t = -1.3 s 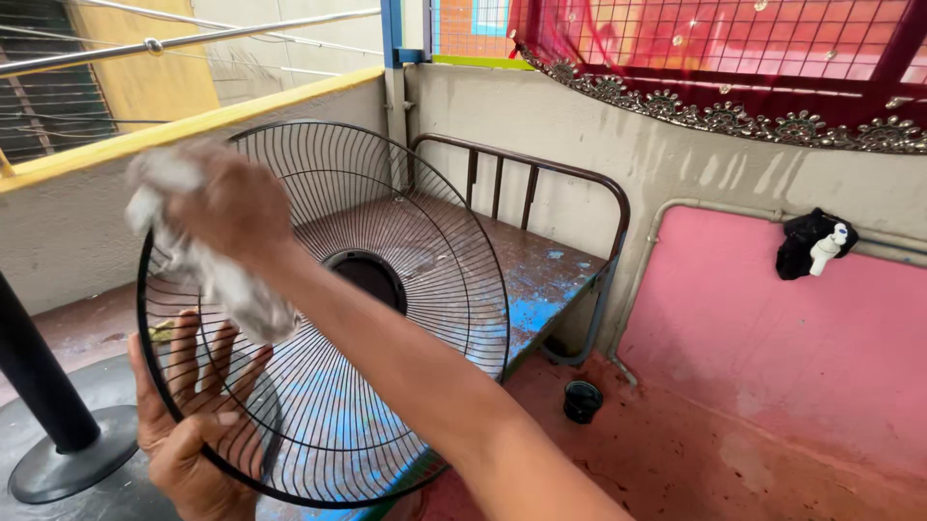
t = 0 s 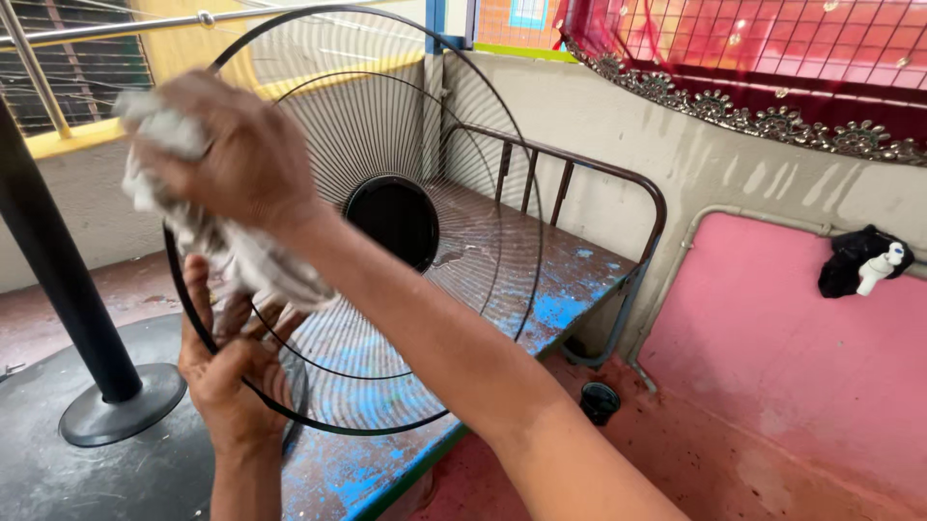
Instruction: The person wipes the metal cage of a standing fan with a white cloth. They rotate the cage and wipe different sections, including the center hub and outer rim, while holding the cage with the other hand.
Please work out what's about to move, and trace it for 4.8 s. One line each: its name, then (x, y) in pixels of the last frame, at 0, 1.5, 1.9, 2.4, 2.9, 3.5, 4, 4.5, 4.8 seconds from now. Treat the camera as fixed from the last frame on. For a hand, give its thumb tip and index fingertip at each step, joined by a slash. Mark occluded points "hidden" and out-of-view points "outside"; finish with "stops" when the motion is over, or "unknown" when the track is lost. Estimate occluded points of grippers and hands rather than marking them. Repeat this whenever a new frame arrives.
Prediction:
black wire fan cage: (388, 226) (343, 232) (375, 272) (382, 254) (390, 265) (370, 257) (380, 268) (390, 270) (389, 278)
white cloth: (210, 224) (205, 302) (218, 259) (227, 269) (194, 298) (266, 286) (296, 306) (262, 312) (288, 246)
left hand: (256, 351)/(198, 265) (223, 352)/(207, 293) (220, 379)/(167, 279) (232, 359)/(184, 283) (242, 351)/(183, 267) (211, 354)/(141, 273) (235, 357)/(175, 273) (242, 356)/(187, 272) (245, 354)/(186, 277)
right hand: (124, 150)/(139, 115) (91, 247)/(111, 187) (137, 140)/(154, 106) (145, 167)/(164, 145) (164, 248)/(150, 232) (263, 216)/(254, 182) (284, 224)/(262, 206) (277, 351)/(235, 300) (296, 265)/(265, 214)

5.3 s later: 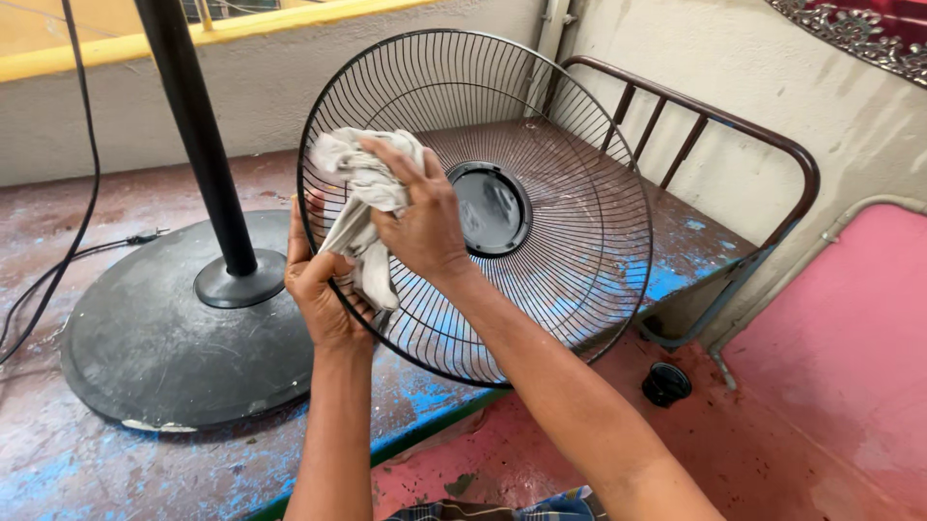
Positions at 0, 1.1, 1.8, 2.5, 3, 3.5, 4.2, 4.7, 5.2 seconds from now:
black wire fan cage: (484, 210) (462, 254) (480, 216) (510, 180) (473, 178) (456, 165) (482, 161) (492, 178) (509, 191)
white cloth: (365, 188) (385, 279) (466, 202) (338, 220) (338, 244) (315, 224) (381, 134) (380, 116) (392, 100)
left hand: (345, 264)/(307, 192) (349, 249)/(362, 240) (363, 280)/(370, 221) (356, 279)/(370, 249) (351, 271)/(358, 218) (320, 241)/(339, 208) (334, 268)/(326, 202) (363, 291)/(348, 209) (379, 300)/(363, 212)
right hand: (370, 201)/(364, 135) (382, 294)/(402, 224) (433, 232)/(444, 200) (342, 242)/(347, 207) (356, 254)/(352, 222) (339, 250)/(333, 219) (397, 116)/(407, 81) (379, 103)/(402, 85) (402, 76)/(424, 48)

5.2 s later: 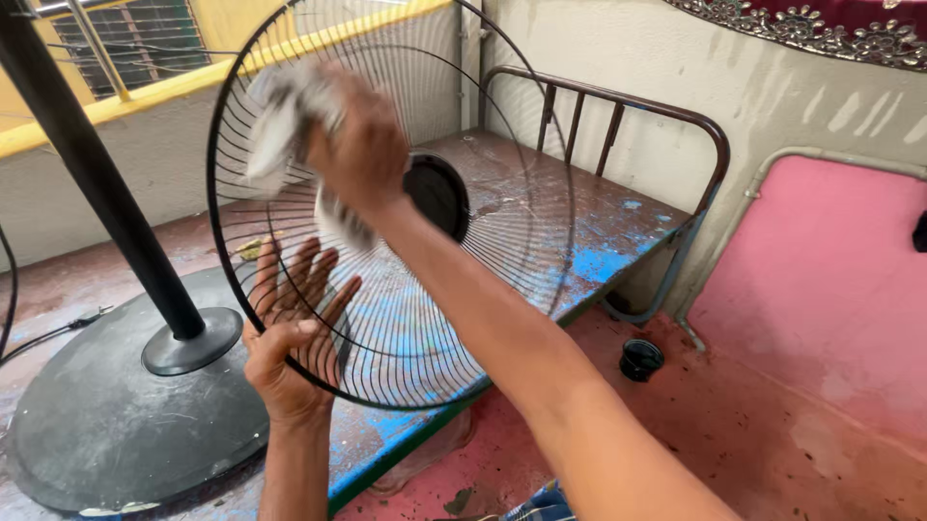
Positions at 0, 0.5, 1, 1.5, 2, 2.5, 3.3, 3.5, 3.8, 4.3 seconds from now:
black wire fan cage: (426, 203) (417, 213) (408, 205) (407, 197) (369, 204) (379, 225) (405, 220) (424, 228) (400, 204) (383, 204)
white cloth: (297, 130) (385, 136) (381, 130) (340, 165) (256, 261) (293, 278) (370, 237) (342, 200) (303, 246) (300, 254)
left hand: (308, 333)/(282, 246) (302, 323)/(275, 241) (281, 316)/(264, 242) (288, 318)/(261, 242) (272, 299)/(258, 252) (285, 298)/(284, 267) (296, 315)/(314, 262) (318, 320)/(334, 265) (284, 323)/(309, 271) (280, 324)/(294, 270)
right hand: (302, 106)/(320, 76) (376, 127)/(400, 99) (402, 122)/(413, 101) (357, 151)/(373, 126) (292, 313)/(277, 271) (341, 352)/(295, 295) (387, 221)/(396, 169) (331, 211)/(351, 176) (314, 234)/(301, 217) (331, 248)/(325, 227)

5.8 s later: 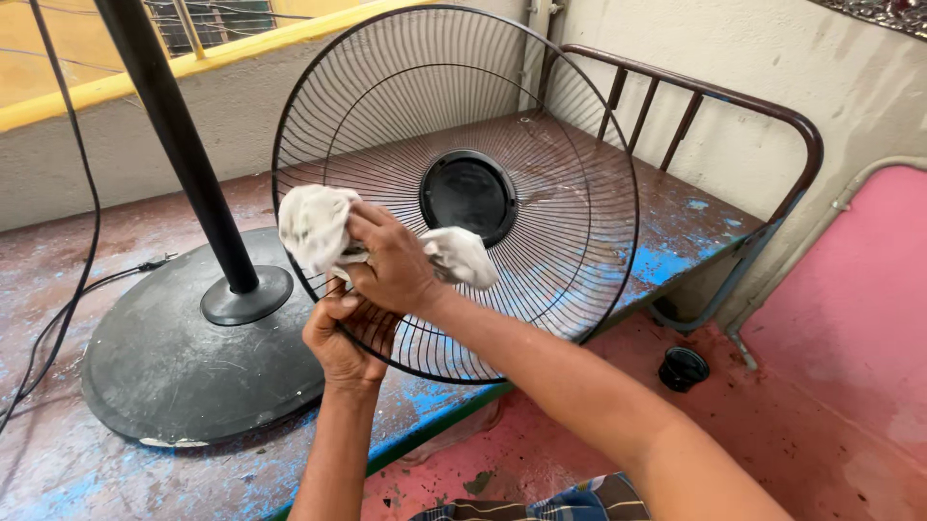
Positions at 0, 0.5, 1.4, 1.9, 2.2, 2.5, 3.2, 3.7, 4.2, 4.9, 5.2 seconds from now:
black wire fan cage: (466, 200) (443, 203) (492, 224) (470, 209) (444, 202) (461, 201) (441, 186) (438, 190) (412, 190) (398, 189) (408, 189)
white cloth: (330, 232) (307, 269) (470, 103) (348, 149) (454, 204) (328, 223) (313, 237) (398, 231) (337, 284) (419, 246) (329, 285)
left hand: (349, 299)/(348, 240) (321, 312)/(317, 239) (360, 321)/(355, 237) (329, 312)/(324, 234) (330, 305)/(316, 237) (336, 294)/(343, 250) (319, 294)/(324, 249) (320, 295)/(305, 232) (302, 288)/(284, 231) (309, 292)/(273, 239) (302, 294)/(280, 230)
right hand: (342, 257)/(341, 225) (373, 254)/(345, 236) (477, 67)/(483, 65) (376, 138)/(368, 123) (461, 218)/(476, 206) (350, 221)/(349, 203) (343, 275)/(330, 242) (401, 248)/(405, 223) (373, 326)/(351, 302) (428, 266)/(445, 243) (367, 315)/(360, 284)

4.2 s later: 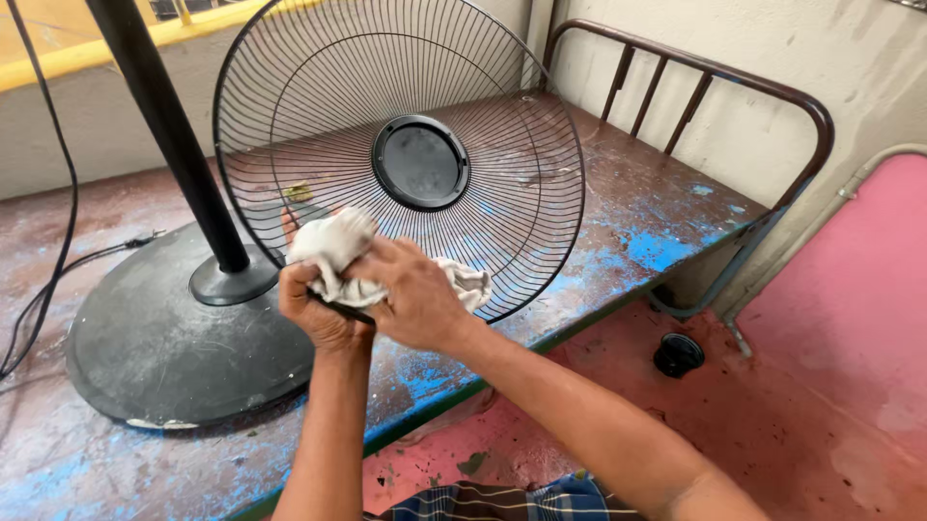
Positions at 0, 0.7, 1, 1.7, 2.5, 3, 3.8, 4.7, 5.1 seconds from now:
black wire fan cage: (420, 164) (405, 162) (416, 162) (467, 155) (440, 188) (428, 180) (440, 183) (450, 194) (467, 190)
white cloth: (340, 258) (425, 222) (331, 259) (282, 210) (360, 248) (416, 279) (383, 199) (354, 213) (323, 189)
left hand: (304, 260)/(287, 201) (311, 265)/(276, 209) (304, 266)/(283, 200) (320, 278)/(316, 209) (342, 267)/(331, 219) (288, 253)/(340, 221) (339, 276)/(337, 208) (333, 277)/(347, 226) (341, 269)/(359, 216)
right hand: (375, 302)/(354, 276) (433, 244)/(451, 221) (369, 290)/(363, 258) (321, 232)/(303, 201) (390, 338)/(369, 261) (479, 319)/(434, 316) (398, 211)/(392, 182) (375, 242)/(374, 219) (330, 239)/(327, 219)

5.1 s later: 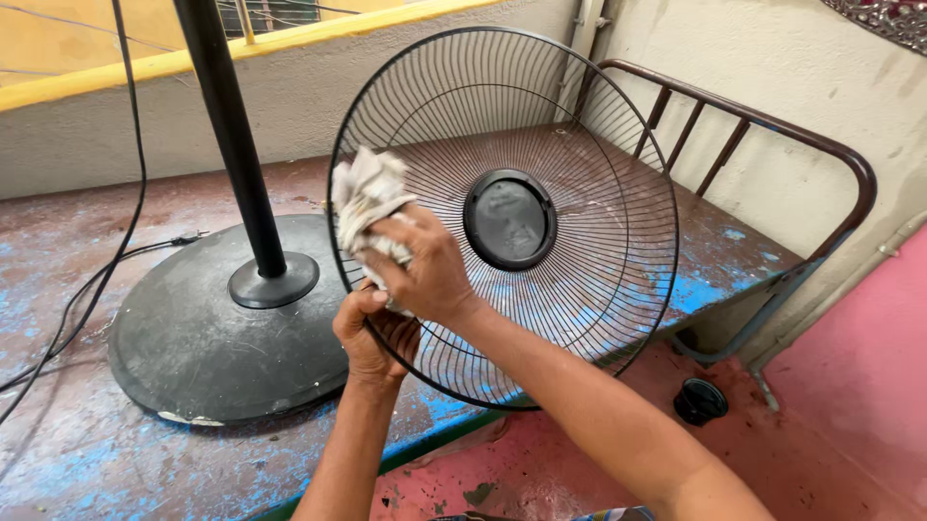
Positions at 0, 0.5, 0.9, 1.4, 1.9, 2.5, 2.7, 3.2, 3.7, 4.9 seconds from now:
black wire fan cage: (508, 220) (499, 227) (519, 233) (505, 222) (496, 222) (491, 219) (490, 223) (512, 228) (495, 217) (557, 145)
white cloth: (369, 210) (369, 255) (366, 209) (369, 233) (394, 239) (471, 229) (407, 267) (430, 227) (434, 291) (671, 211)
left hand: (381, 290)/(400, 238) (383, 293)/(397, 249) (385, 293)/(408, 249) (364, 293)/(371, 231) (370, 294)/(371, 238) (372, 297)/(355, 228) (372, 291)/(357, 223) (384, 300)/(374, 241) (373, 294)/(355, 229) (395, 255)/(388, 245)
right hand: (372, 259)/(370, 239) (394, 270)/(396, 247) (386, 226)/(385, 210) (366, 238)/(352, 218) (398, 240)/(396, 221) (464, 221)/(463, 204) (429, 268)/(416, 247) (439, 228)/(424, 205) (437, 308)/(438, 280) (675, 262)/(687, 208)

